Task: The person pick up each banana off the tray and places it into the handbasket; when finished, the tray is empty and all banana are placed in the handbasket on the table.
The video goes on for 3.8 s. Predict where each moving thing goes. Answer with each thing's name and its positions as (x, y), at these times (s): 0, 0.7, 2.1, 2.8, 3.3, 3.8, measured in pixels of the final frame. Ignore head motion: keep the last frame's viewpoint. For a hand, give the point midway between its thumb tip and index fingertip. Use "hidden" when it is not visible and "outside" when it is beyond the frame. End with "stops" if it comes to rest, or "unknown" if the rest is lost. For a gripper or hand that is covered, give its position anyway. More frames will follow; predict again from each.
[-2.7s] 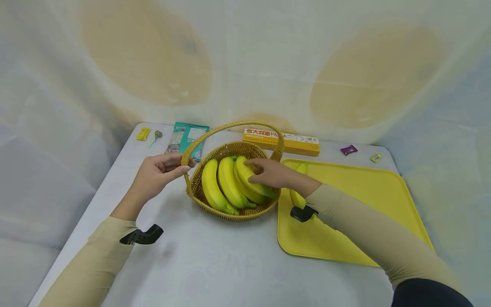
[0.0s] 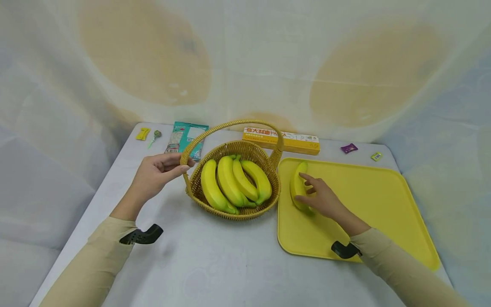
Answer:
yellow banana: (298, 187) (300, 186) (260, 181) (237, 176) (238, 177) (241, 177)
right hand: (298, 185) (301, 187) (261, 175) (237, 170) (238, 172) (246, 173)

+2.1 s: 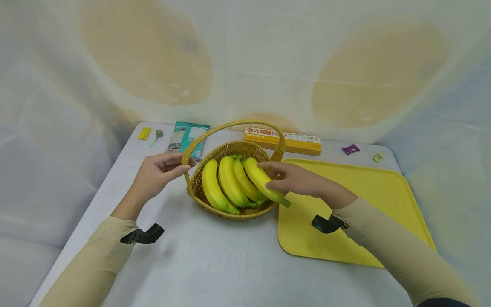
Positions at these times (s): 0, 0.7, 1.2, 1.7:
yellow banana: (262, 182) (239, 176) (239, 178) (243, 177)
right hand: (262, 175) (238, 170) (239, 172) (247, 173)

